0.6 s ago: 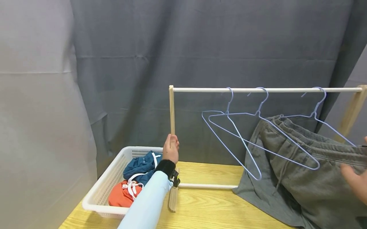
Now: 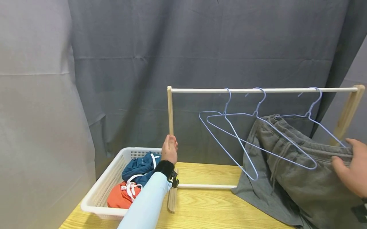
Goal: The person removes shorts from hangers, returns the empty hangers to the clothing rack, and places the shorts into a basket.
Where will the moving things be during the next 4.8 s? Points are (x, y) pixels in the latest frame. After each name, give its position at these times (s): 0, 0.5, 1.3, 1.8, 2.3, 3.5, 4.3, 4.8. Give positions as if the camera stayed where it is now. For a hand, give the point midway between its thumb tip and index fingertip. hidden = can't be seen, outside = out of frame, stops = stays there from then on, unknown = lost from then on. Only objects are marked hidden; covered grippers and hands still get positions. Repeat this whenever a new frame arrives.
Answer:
gray drawstring shorts: (304, 173) (302, 173) (303, 173) (301, 167) (301, 166) (289, 178) (275, 185) (264, 191)
light blue wire hanger: (310, 121) (307, 121) (308, 121) (314, 116) (317, 118) (286, 137) (263, 151) (251, 159)
right hand: (345, 146) (342, 148) (342, 148) (345, 145) (348, 150) (326, 162) (305, 172) (294, 178)

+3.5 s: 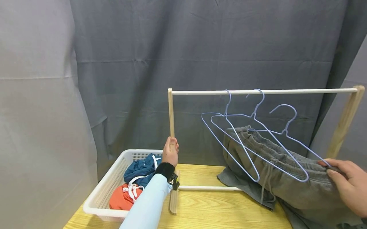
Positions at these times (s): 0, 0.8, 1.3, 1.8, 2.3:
gray drawstring shorts: (290, 178) (276, 185) (265, 191) (247, 197) (240, 197)
light blue wire hanger: (286, 138) (264, 152) (252, 159) (237, 168) (227, 172)
right hand: (326, 162) (305, 172) (294, 178) (280, 182) (270, 185)

